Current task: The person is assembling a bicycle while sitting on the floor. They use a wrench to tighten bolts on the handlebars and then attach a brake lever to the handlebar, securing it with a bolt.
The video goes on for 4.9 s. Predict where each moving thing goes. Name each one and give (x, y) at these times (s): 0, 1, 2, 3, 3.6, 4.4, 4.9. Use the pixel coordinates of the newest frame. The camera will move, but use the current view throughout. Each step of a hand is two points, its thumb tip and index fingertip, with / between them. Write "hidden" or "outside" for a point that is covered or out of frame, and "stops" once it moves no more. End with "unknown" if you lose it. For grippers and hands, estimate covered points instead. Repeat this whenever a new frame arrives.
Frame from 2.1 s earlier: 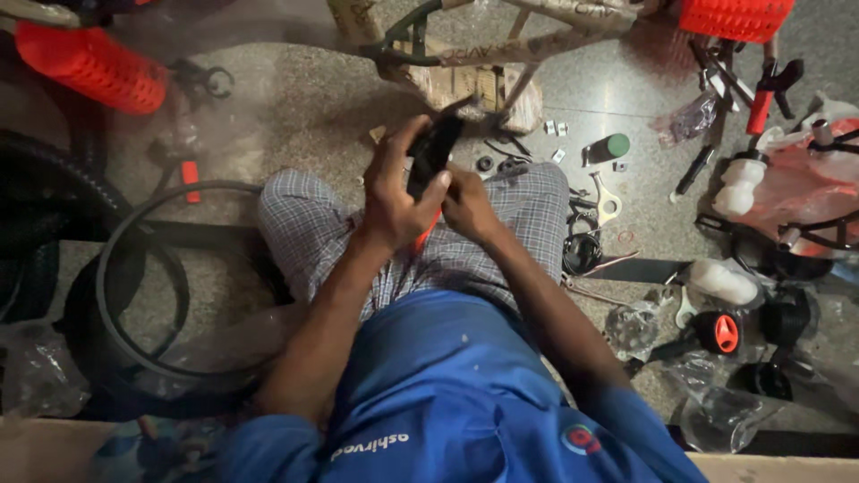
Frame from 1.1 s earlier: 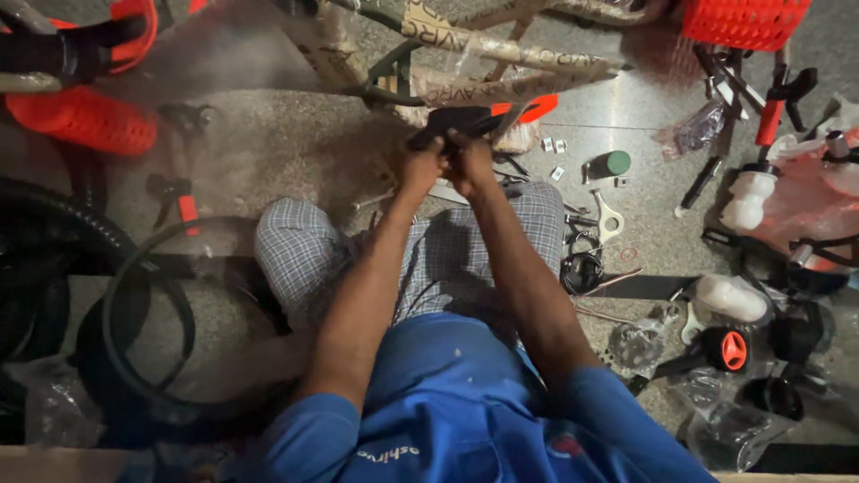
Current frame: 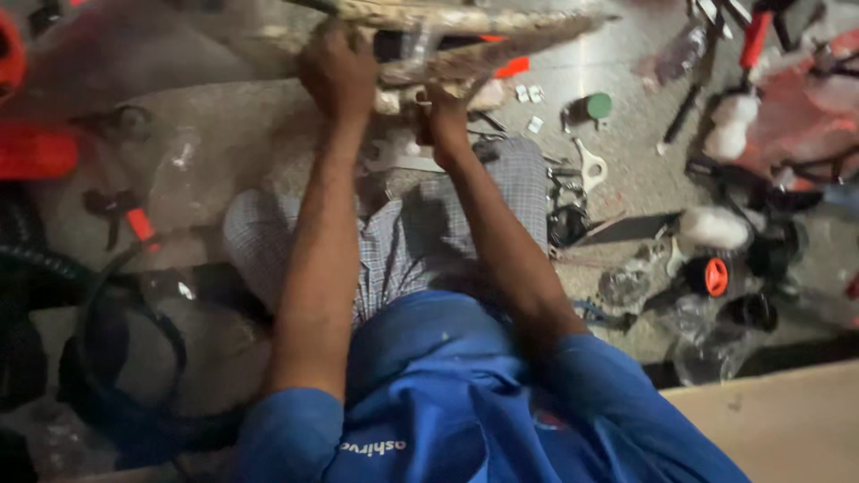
black caliper brake: hidden (554, 190) (615, 171) (309, 200) (397, 201) (406, 190) (397, 208)
small silver wrench: hidden (382, 194) (382, 194) hidden (443, 167) (441, 172) (418, 196)
left hand: (351, 25)/(346, 31) (324, 34)/(319, 43) (430, 242)/(430, 234) (260, 207)/(311, 193) (347, 187)/(378, 191) (403, 206)/(390, 181) (390, 214)/(389, 198)
right hand: (433, 94)/(421, 106) (560, 184)/(560, 174) (613, 182)/(624, 181) (379, 193)/(382, 187) (429, 181)/(426, 169) (441, 190)/(442, 175) (426, 208)/(420, 206)

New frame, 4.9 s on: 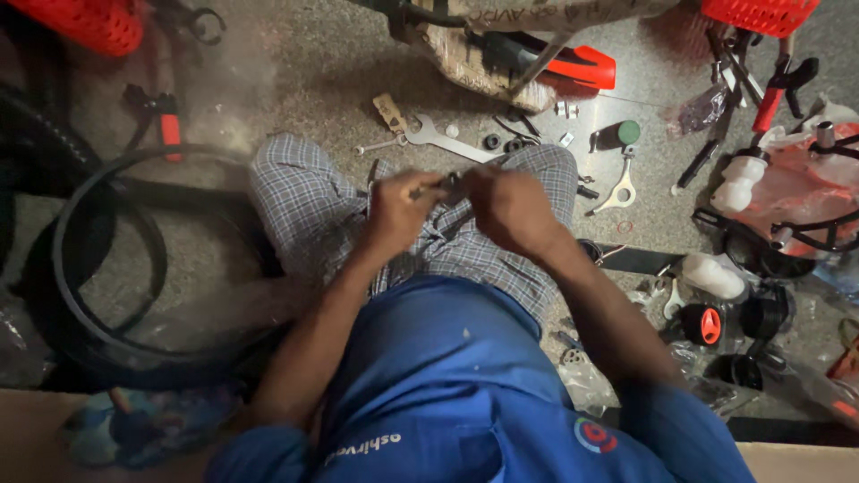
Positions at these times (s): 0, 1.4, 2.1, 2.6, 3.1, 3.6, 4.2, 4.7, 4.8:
black caliper brake: (446, 185) (443, 177) (430, 144) (429, 136) (444, 146) (450, 157) (440, 72) (424, 65) (423, 67)
small silver wrench: (468, 180) (460, 159) (458, 131) (477, 127) (480, 123) (478, 134) (485, 52) (468, 42) (469, 49)
left hand: (437, 189)/(441, 174) (436, 183)/(442, 175) (463, 184)/(457, 172) (459, 169)/(450, 144) (468, 194)/(454, 165) (470, 200)/(465, 168) (461, 106)/(453, 94) (437, 101)/(428, 85) (436, 100)/(427, 82)
right hand: (479, 192)/(472, 188) (454, 156)/(458, 168) (442, 159)/(447, 155) (453, 151)/(453, 140) (465, 143)/(459, 147) (472, 160)/(463, 161) (473, 60)/(463, 80) (447, 66)/(445, 77) (448, 74)/(441, 76)

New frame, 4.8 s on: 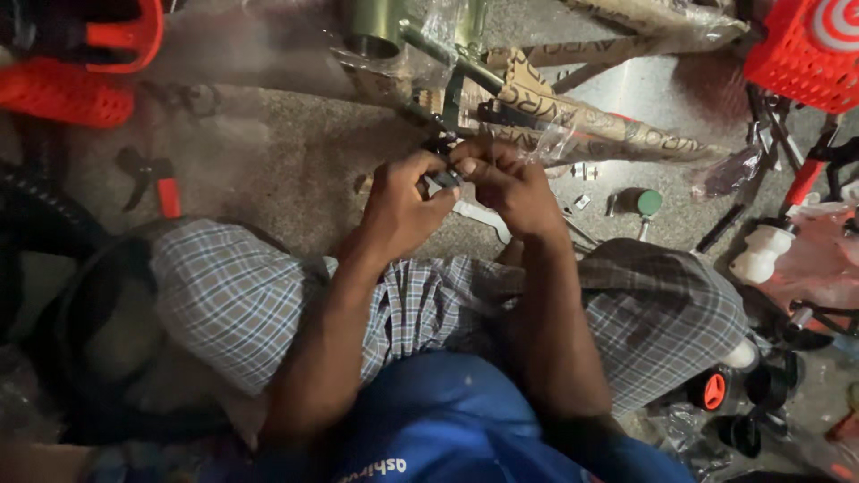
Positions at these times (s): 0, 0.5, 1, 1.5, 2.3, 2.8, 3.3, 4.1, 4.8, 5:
black caliper brake: (442, 153) (447, 148) (441, 159) (439, 159) (433, 156) (430, 163) (438, 153) (442, 169) (431, 180) (433, 165)
small silver wrench: (487, 131) (486, 134) (485, 136) (481, 142) hidden hidden (467, 162) hidden hidden (473, 154)
left hand: (455, 186)/(446, 167) (456, 184)/(456, 166) (452, 196)/(446, 181) (451, 195)/(450, 172) (441, 188)/(445, 176) (437, 185)/(433, 170) (443, 155)/(437, 177) (432, 154)/(448, 172) (436, 197)/(440, 170) (455, 177)/(442, 173)
right hand: (467, 160)/(460, 160) (472, 149)/(459, 146) (459, 150)/(459, 164) (474, 156)/(478, 135) (454, 174)/(448, 142) (457, 188)/(448, 153) (477, 177)/(474, 156) (476, 168)/(449, 147) (478, 197)/(466, 181) (488, 179)/(482, 158)

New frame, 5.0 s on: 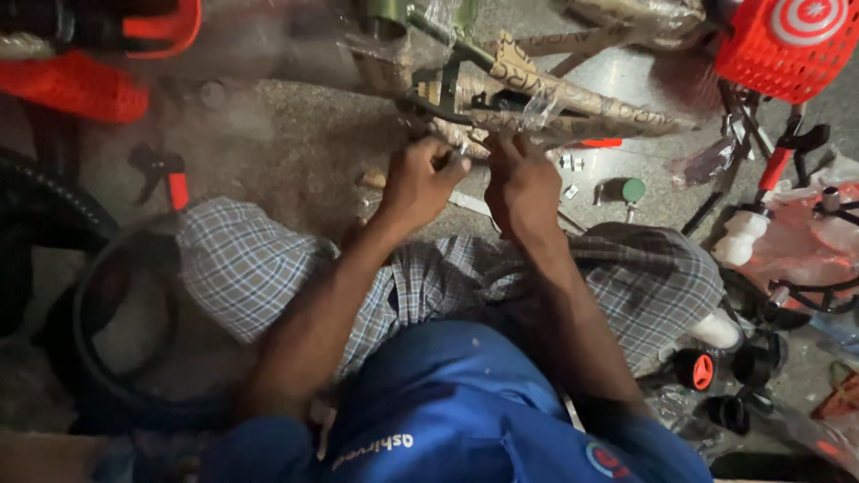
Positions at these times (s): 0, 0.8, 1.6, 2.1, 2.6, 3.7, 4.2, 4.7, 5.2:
black caliper brake: (443, 153) (445, 111) (442, 141) (454, 132) (454, 174) (461, 196) (462, 158) (472, 164) (473, 162)
small silver wrench: (481, 142) (458, 178) (473, 160) (468, 162) hidden (497, 189) (498, 175) (520, 165) (502, 172)
left hand: (464, 165)/(451, 161) (447, 149)/(440, 108) (413, 116)/(452, 136) (465, 167)/(449, 112) (497, 209)/(469, 162) (453, 185)/(471, 177) (471, 191)/(470, 168) (474, 204)/(471, 138) (466, 176)/(467, 148)
right hand: (495, 166)/(489, 146) (438, 188)/(440, 184) (477, 164)/(471, 158) (470, 167)/(470, 169) (475, 187)/(475, 189) (464, 176)/(469, 160) (475, 166)/(488, 164) (493, 155)/(500, 136) (473, 173)/(476, 147)

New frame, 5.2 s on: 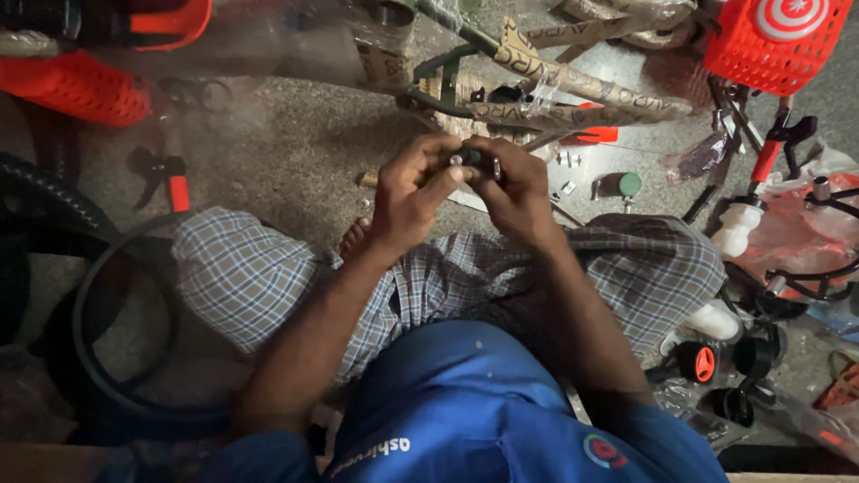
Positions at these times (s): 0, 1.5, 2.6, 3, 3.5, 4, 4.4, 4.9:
black caliper brake: (467, 160) (453, 156) (445, 152) (444, 148) (439, 149) (440, 157) (442, 151) (441, 148)
small silver wrench: (497, 169) (515, 182) (487, 178) (475, 165) (468, 176) (482, 173) (477, 164) (460, 186)
left hand: (460, 173)/(461, 146) (457, 181)/(459, 163) (455, 179)/(442, 157) (450, 173)/(449, 157) (443, 171)/(441, 162) (441, 174)/(442, 165) (452, 167)/(452, 159) (450, 168)/(441, 163)
right hand: (468, 171)/(470, 145) (479, 177)/(479, 148) (503, 196)/(493, 175) (476, 161)/(474, 156) (484, 189)/(474, 180) (504, 175)/(497, 161) (478, 157)/(481, 152) (461, 194)/(457, 195)

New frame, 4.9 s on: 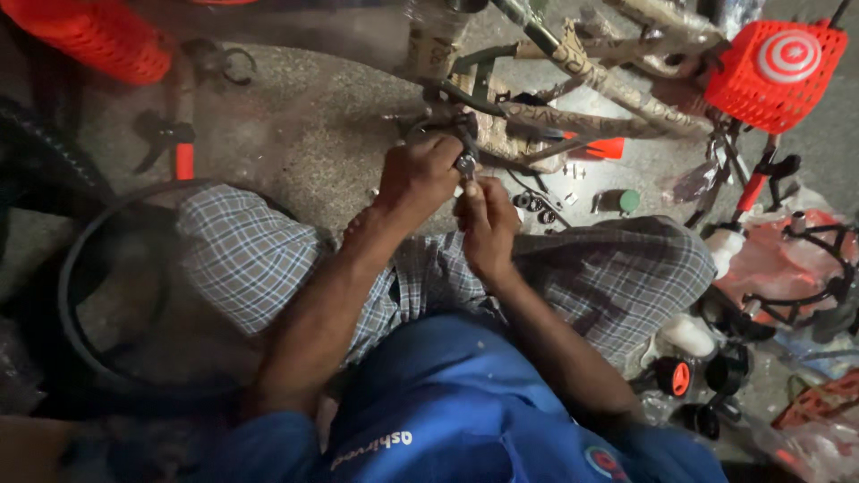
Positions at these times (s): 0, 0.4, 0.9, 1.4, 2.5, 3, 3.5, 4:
black caliper brake: (456, 141) (453, 135) (453, 130) (457, 131) (469, 162) (468, 169) (469, 172) (466, 182)
small silver wrench: (470, 181) (490, 160) (470, 163) (483, 143) (512, 139) (481, 159) (485, 163) hidden
left hand: (463, 161)/(456, 156) (450, 152)/(455, 144) (447, 152)/(447, 144) (468, 149)/(460, 137) (450, 156)/(462, 165) (482, 189)/(473, 173) (482, 184)/(478, 178) (481, 194)/(458, 184)
right hand: (470, 188)/(466, 189) (501, 160)/(505, 152) (475, 172)/(473, 173) (492, 152)/(492, 143) (494, 167)/(495, 162) (488, 181)/(482, 153) (495, 176)/(489, 156) (492, 198)/(479, 173)

